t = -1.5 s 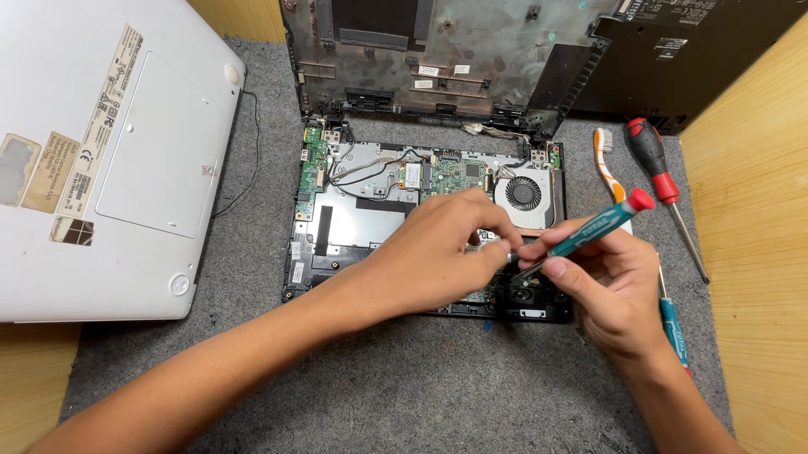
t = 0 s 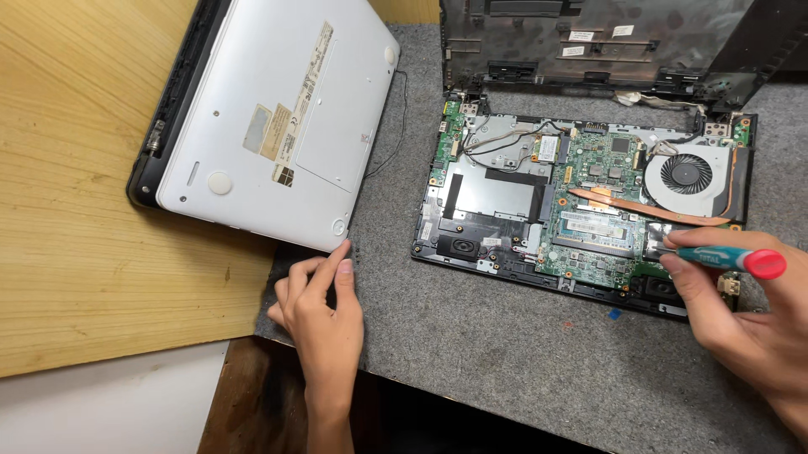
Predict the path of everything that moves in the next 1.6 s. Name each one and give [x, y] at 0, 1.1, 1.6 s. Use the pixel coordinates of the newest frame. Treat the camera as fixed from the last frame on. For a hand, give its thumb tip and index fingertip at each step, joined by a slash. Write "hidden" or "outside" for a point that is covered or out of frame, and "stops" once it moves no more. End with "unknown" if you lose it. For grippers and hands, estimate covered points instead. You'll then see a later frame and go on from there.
teal precision screwdriver with red cap: [720, 257] outside outside
left hand: [346, 265]/[348, 244] outside outside
right hand: [675, 251]/[688, 240] [777, 265]/[807, 257] [784, 275]/outside

